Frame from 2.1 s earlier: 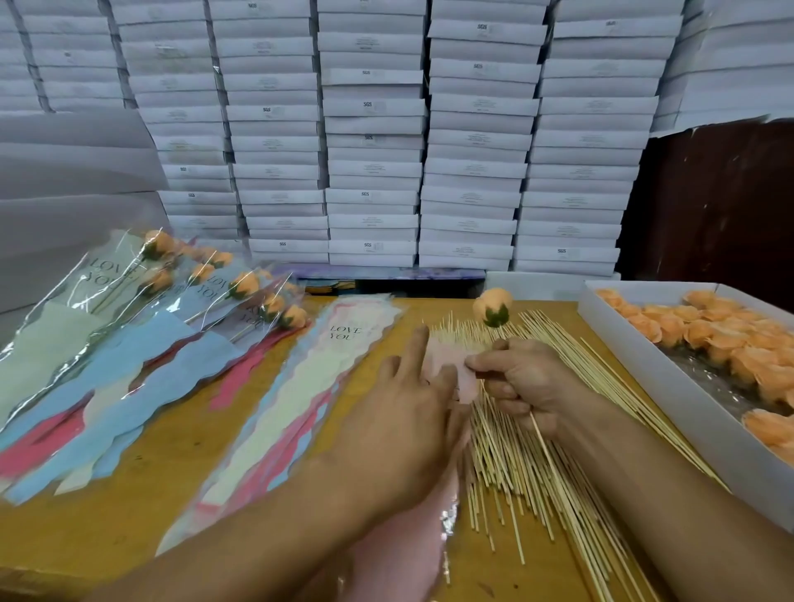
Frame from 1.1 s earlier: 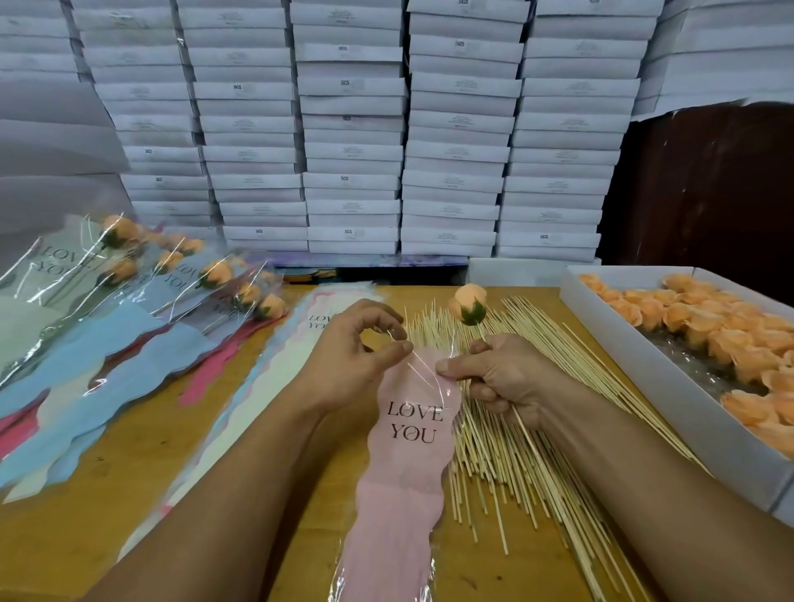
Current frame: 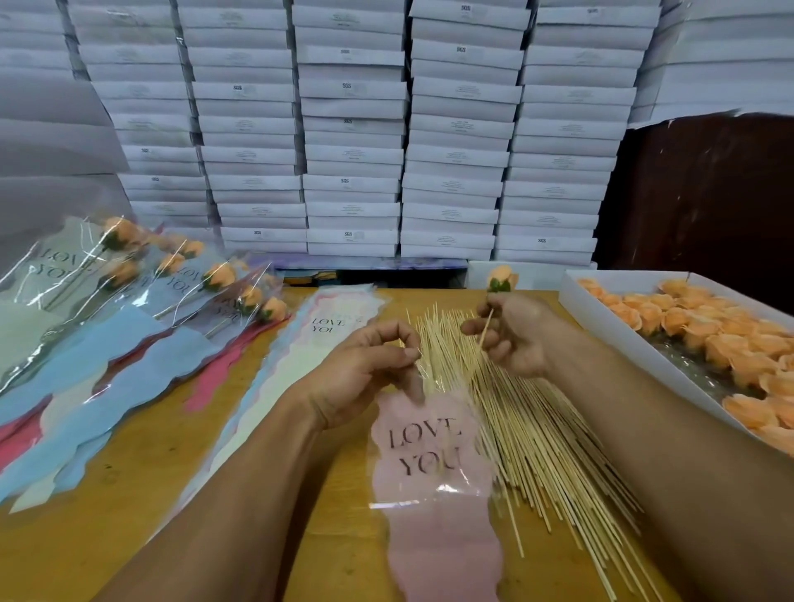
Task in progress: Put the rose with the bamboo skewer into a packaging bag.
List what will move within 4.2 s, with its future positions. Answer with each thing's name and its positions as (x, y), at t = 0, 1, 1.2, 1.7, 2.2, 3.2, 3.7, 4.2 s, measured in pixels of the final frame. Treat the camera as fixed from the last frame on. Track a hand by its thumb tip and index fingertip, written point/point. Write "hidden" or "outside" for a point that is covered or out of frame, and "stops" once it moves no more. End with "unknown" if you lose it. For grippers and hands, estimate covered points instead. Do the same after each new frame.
orange rose on a bamboo skewer: (501, 282) (512, 274) (483, 285) (440, 289) (444, 307) (433, 343) (418, 378) (436, 390)
pink LOVE YOU packaging bag: (438, 503) (380, 509) (395, 513) (415, 506) (410, 508) (405, 495) (394, 491) (403, 485)
left hand: (417, 355)/(416, 354) (424, 370)/(422, 362) (424, 371)/(422, 363) (422, 357)/(421, 352) (426, 362)/(428, 355) (415, 342)/(418, 342) (416, 338)/(417, 337) (419, 326)/(417, 311)
right hand: (484, 307)/(479, 313) (494, 303)/(487, 300) (465, 311)/(457, 319) (424, 320)/(397, 324) (458, 296)/(434, 310) (441, 305)/(424, 329) (420, 338)/(410, 355) (428, 356)/(425, 355)

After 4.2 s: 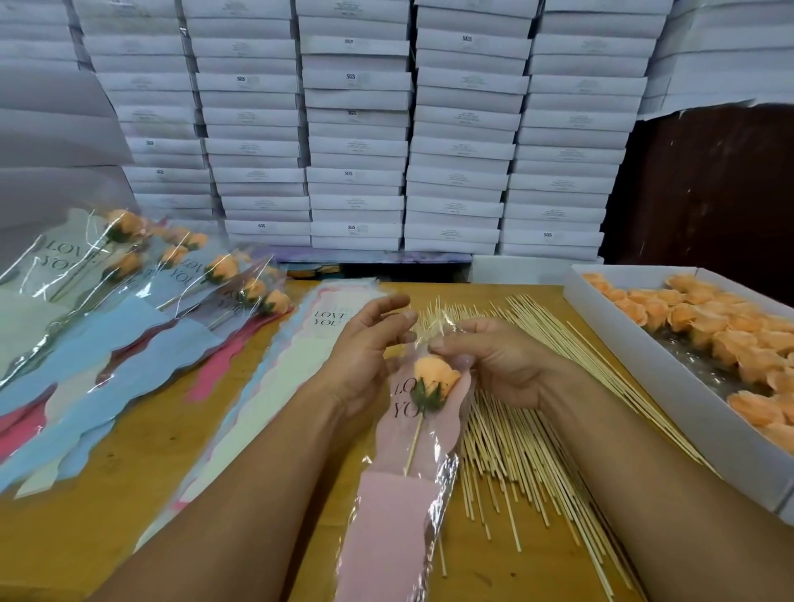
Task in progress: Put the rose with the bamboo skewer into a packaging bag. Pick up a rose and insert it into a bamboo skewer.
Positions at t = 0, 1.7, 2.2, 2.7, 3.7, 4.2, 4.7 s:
orange rose on a bamboo skewer: (433, 382) (98, 203) (86, 218) (75, 230) (156, 229) stops
pink LOVE YOU packaging bag: (401, 478) outside outside (5, 323) hidden hidden hidden
left hand: (419, 319)/(417, 304) (15, 287)/(16, 261) unknown
right hand: (428, 349)/(425, 348) (417, 373)/(413, 373) (420, 373)/(415, 374) (431, 360)/(429, 361) (540, 285)/(542, 267) (706, 351)/(715, 340) (727, 351)/(744, 345)

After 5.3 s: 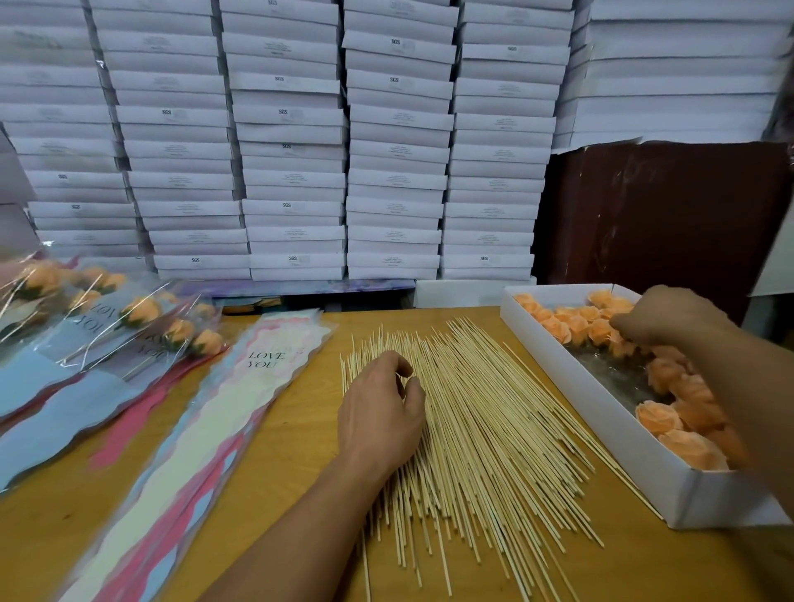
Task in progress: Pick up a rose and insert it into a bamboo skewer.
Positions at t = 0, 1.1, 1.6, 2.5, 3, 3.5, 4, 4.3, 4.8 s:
orange rose head: (627, 330) (388, 359) (379, 357) (352, 342) (350, 345) (351, 345) (356, 354) (354, 351) (375, 332)
bamboo skewer: hidden hidden (496, 460) (490, 487) (485, 485) (489, 486) (493, 490) (486, 486) (469, 457)
pale green LOVE YOU packaging bag: (205, 434) (205, 434) (205, 434) (205, 434) (205, 434) (205, 434) (205, 434) (205, 434) (220, 426)
left hand: (412, 370)/(412, 366) (399, 359)/(380, 332) (390, 353)/(370, 331) (345, 336)/(352, 340) (350, 335)/(354, 337) (354, 337)/(354, 335) (359, 342)/(358, 337) (353, 335)/(353, 337) (299, 364)/(279, 357)
right hand: (614, 319)/(652, 321) (423, 386)/(442, 391) (439, 376)/(441, 384) (369, 373)/(355, 367) (368, 371)/(356, 366) (370, 372)/(359, 369) (377, 376)/(371, 389) (375, 373)/(369, 384) (393, 358)/(385, 366)

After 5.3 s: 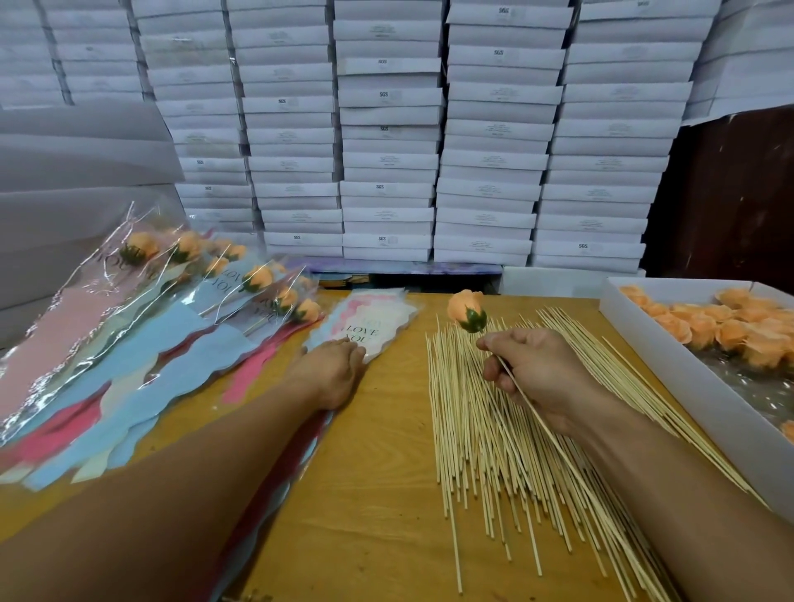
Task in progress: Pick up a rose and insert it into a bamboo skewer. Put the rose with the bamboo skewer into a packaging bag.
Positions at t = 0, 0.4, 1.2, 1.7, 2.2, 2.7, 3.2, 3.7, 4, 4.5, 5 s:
orange rose head: (468, 310) (476, 318) (467, 336) (484, 307) (484, 309) (481, 324) (468, 333) (468, 329) (503, 321) (517, 234) (506, 255)
bamboo skewer: (561, 449) (552, 463) (566, 476) (549, 465) (550, 452) (564, 465) (562, 470) (564, 463) (569, 457) (483, 357) (466, 372)
pale green LOVE YOU packaging bag: (310, 403) (317, 412) (372, 452) (445, 505) (467, 478) (455, 502) (438, 512) (441, 505) (374, 530) (352, 553) (370, 551)
left hand: (362, 346)/(354, 358) (362, 345)/(351, 358) (465, 413)/(462, 393) (457, 332)/(453, 337) (435, 351)/(418, 326) (420, 349)/(418, 349) (410, 350)/(411, 349) (412, 337)/(411, 341) (421, 368)/(424, 366) (432, 428)/(440, 423) (443, 426)/(444, 419)
right hand: (484, 339)/(475, 346) (489, 344)/(479, 351) (455, 358)/(462, 387) (459, 371)/(484, 364) (460, 369)/(477, 366) (463, 397)/(483, 382) (455, 411)/(473, 400) (454, 399)/(465, 384) (481, 340)/(486, 362) (510, 279)/(483, 270) (494, 295)/(468, 288)

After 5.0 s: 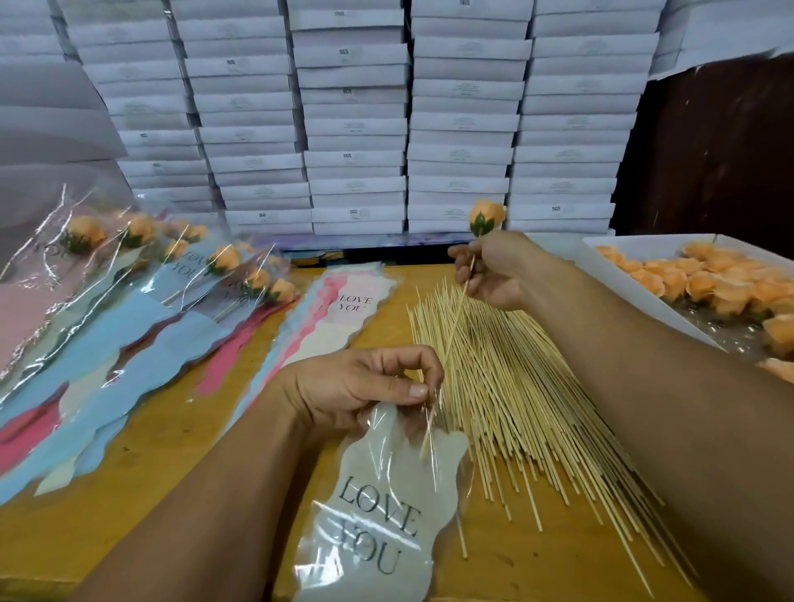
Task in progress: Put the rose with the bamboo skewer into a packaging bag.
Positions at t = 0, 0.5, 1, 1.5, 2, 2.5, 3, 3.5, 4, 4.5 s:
orange rose head: (486, 218) (443, 267) (466, 299) (452, 317) (445, 366) (455, 377) (501, 331) (469, 291) (382, 266) (419, 256)
bamboo skewer: (452, 341) (419, 426) (432, 439) (451, 447) (468, 466) (463, 474) (465, 417) (451, 370) (415, 340) (426, 328)
pale green LOVE YOU packaging bag: (376, 534) (432, 498) (431, 516) (450, 498) (466, 493) (463, 489) (422, 455) (421, 419) (438, 405) (439, 388)
left hand: (437, 397)/(437, 390) (431, 345)/(433, 339) (445, 368)/(449, 360) (443, 345)/(439, 337) (437, 332)/(435, 331) (448, 323)/(443, 301) (463, 388)/(481, 388) (447, 367)/(458, 352) (410, 323)/(406, 319) (424, 305)/(390, 308)
right hand: (476, 262)/(449, 255) (426, 313)/(416, 334) (462, 289)/(449, 277) (445, 303)/(444, 302) (429, 296)/(433, 348) (435, 352)/(445, 358) (478, 293)/(484, 289) (493, 258)/(490, 268) (441, 366)/(455, 389) (433, 368)/(449, 379)

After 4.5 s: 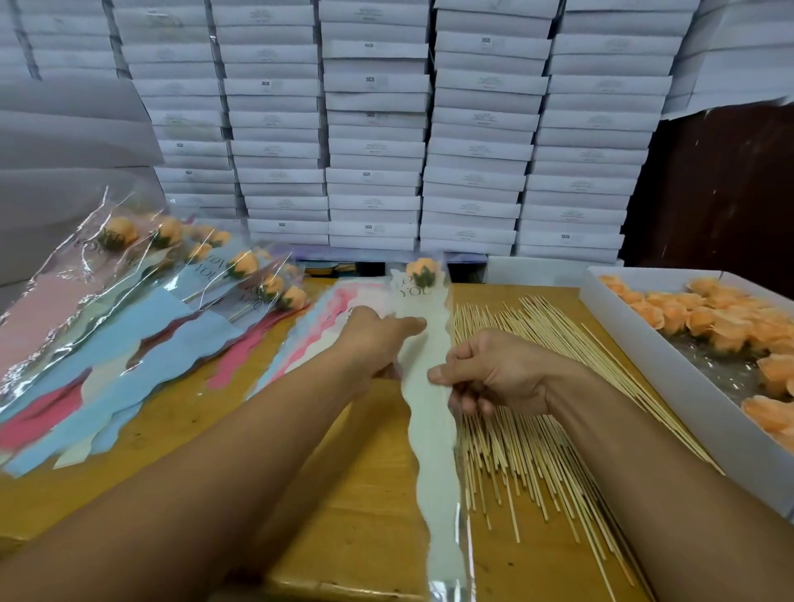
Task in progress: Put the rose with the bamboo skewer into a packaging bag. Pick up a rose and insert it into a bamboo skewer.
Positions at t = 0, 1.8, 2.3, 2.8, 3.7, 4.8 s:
orange rose head: (422, 273) hidden hidden (174, 217) (189, 282) (189, 282)
pale green LOVE YOU packaging bag: (431, 397) hidden hidden (78, 293) (144, 308) (144, 308)
right hand: (429, 380)/(442, 391) (429, 345)/(421, 357) (427, 350)/(421, 361) (426, 351)/(419, 362) (468, 340)/(460, 350) (751, 363)/(771, 355)

